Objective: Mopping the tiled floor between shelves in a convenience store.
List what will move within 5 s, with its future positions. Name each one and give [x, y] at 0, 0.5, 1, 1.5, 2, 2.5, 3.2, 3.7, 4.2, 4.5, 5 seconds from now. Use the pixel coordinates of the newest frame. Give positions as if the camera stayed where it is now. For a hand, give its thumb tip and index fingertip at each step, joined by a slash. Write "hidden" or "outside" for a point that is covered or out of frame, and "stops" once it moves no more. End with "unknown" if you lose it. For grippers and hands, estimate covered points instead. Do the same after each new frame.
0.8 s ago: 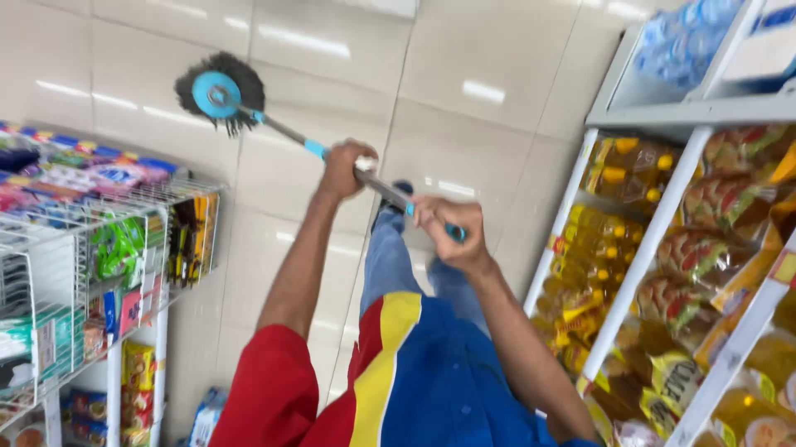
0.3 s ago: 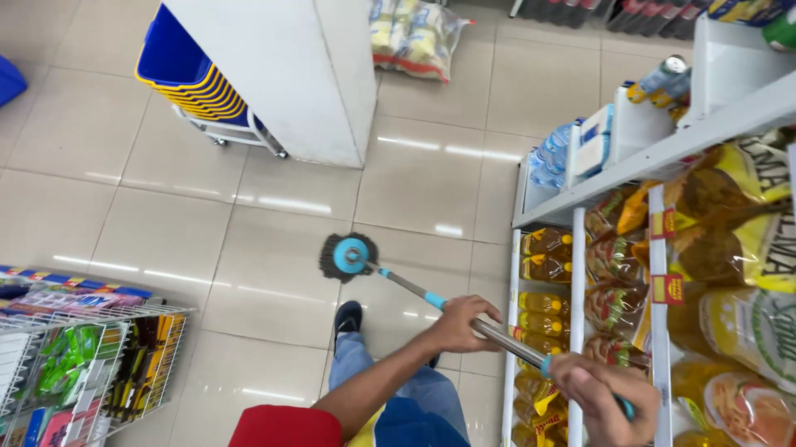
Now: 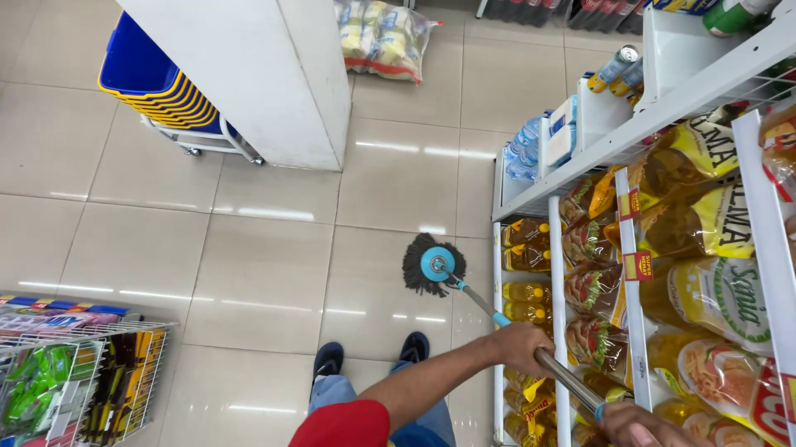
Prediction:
spin mop with blue head and metal handle: [500, 319] [333, 340] [207, 347] [400, 392] [419, 441] outside outside outside outside outside outside
left hand: [550, 375]/[537, 363] [404, 385]/[396, 374] [279, 362]/[277, 362] [481, 419]/[457, 423] outside outside/[278, 435] outside outside outside outside outside
right hand: [628, 423]/[621, 446] outside [265, 402]/[288, 430] outside outside outside outside outside outside outside outside

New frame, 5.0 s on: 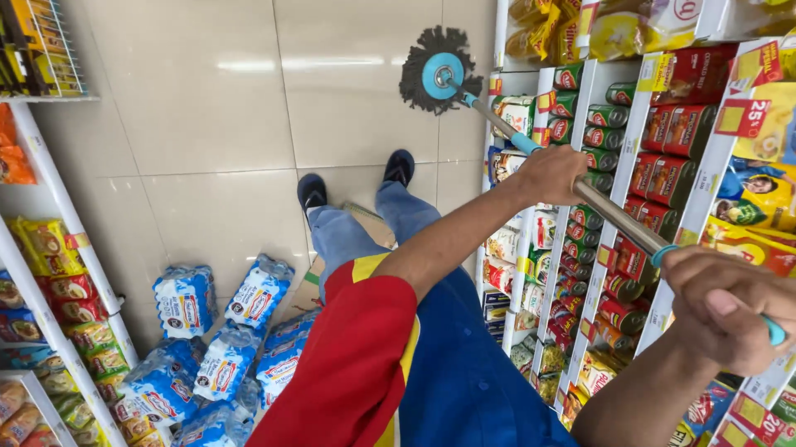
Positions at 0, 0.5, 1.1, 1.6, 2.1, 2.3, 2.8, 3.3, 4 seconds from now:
spin mop with blue head and metal handle: [524, 144] [238, 200] [310, 214] [483, 237] [258, 308] [184, 346] [335, 276] [399, 271] [290, 285]
left hand: [585, 192]/[568, 186] [331, 208]/[322, 208] [393, 216]/[394, 213] [562, 257]/[549, 247] [336, 271]/[331, 266] [301, 293]/[273, 293] [438, 312]/[435, 315] [460, 318]/[454, 308] [424, 357]/[426, 352]
right hand: [712, 308]/[735, 324] [324, 306]/[359, 319] [428, 311]/[458, 338] [660, 396]/[672, 415] [355, 394]/[363, 389] [277, 317]/[262, 305] [465, 256]/[450, 235] [506, 265]/[500, 236] [399, 270]/[384, 262]

